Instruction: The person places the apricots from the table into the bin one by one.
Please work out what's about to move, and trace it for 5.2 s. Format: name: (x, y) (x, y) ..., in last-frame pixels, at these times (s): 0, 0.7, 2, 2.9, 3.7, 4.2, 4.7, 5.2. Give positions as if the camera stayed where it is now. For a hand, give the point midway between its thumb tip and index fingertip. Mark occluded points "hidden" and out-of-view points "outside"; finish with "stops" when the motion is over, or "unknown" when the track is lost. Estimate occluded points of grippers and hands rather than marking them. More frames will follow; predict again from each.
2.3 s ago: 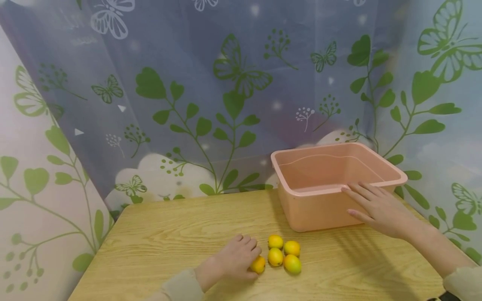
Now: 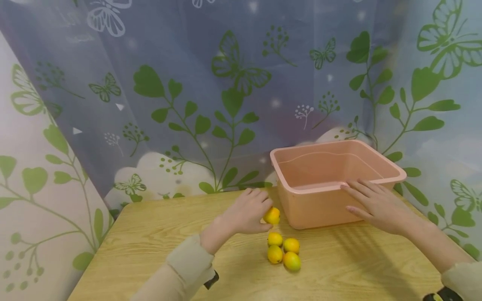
yellow-orange apricot: (272, 216) (280, 197) (296, 172) hidden (333, 183) stops
left hand: (268, 214) (279, 193) (290, 173) (299, 168) (271, 197) (268, 218) (272, 230) (273, 234)

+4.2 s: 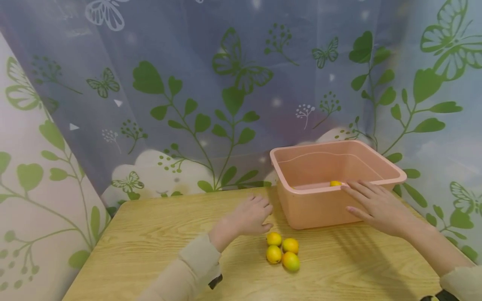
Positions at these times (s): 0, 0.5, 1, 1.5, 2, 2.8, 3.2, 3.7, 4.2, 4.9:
yellow apricot: (274, 239) (274, 239) (275, 239) (275, 238) (272, 235) (266, 224) (262, 211) (266, 201) (273, 194) (287, 183)
left hand: (268, 218) (271, 230) (272, 233) (273, 234) (270, 231) (263, 221) (260, 210) (263, 199) (269, 193) (282, 183)

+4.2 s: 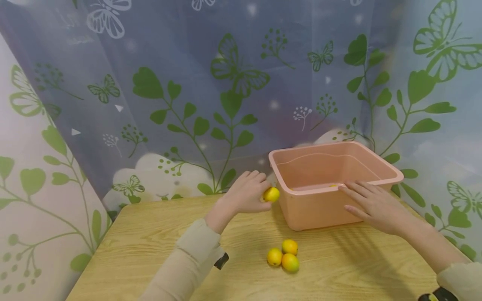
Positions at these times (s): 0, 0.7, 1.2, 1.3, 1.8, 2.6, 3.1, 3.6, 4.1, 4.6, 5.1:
yellow apricot: (271, 195) (285, 184) (294, 179) (296, 178) (300, 175) hidden hidden hidden hidden hidden hidden
left hand: (267, 194) (280, 184) (289, 182) (289, 181) (294, 177) (294, 179) (276, 204) (272, 235) (274, 250) (272, 253) (272, 254)

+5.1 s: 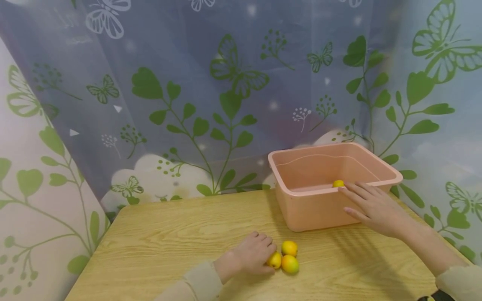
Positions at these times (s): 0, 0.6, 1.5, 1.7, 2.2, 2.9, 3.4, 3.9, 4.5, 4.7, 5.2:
yellow apricot with a dark spot: (273, 260) (269, 252) (264, 227) (267, 218) (272, 200) (281, 178) (293, 173) (298, 172) (303, 177) hidden hidden
left hand: (272, 255) (267, 248) (262, 226) (263, 218) (269, 200) (278, 179) (289, 175) (294, 174) (298, 177) (298, 175) (279, 190)

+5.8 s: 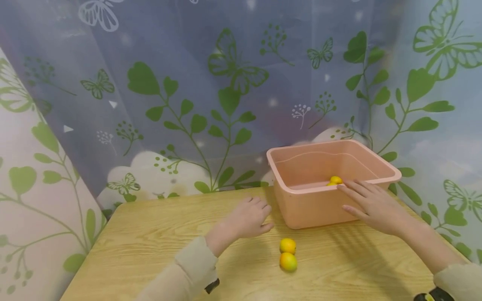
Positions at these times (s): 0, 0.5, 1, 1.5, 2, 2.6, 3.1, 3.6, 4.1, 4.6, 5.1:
green-tinged apricot: (288, 262) (288, 262) (289, 262) (289, 267) (288, 266) (281, 250) (276, 228) (274, 206) (278, 192) (283, 180) (288, 176)
left hand: (268, 216) (279, 242) (284, 256) (286, 261) (286, 259) (276, 245) (271, 225) (271, 204) (274, 191) (278, 182) (283, 178)

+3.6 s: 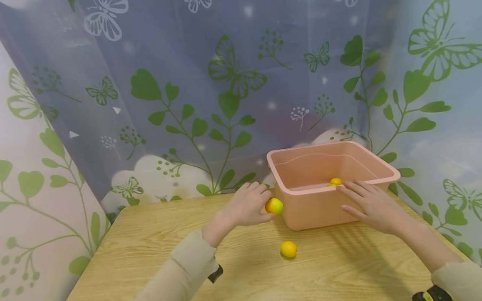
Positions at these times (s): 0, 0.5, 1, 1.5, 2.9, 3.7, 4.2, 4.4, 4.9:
green-tinged apricot: (274, 207) (277, 193) (282, 182) (287, 177) hidden (300, 187) stops
left hand: (270, 205) (274, 192) (277, 183) (282, 179) (286, 179) (282, 232) (282, 243) (283, 245) (285, 247)

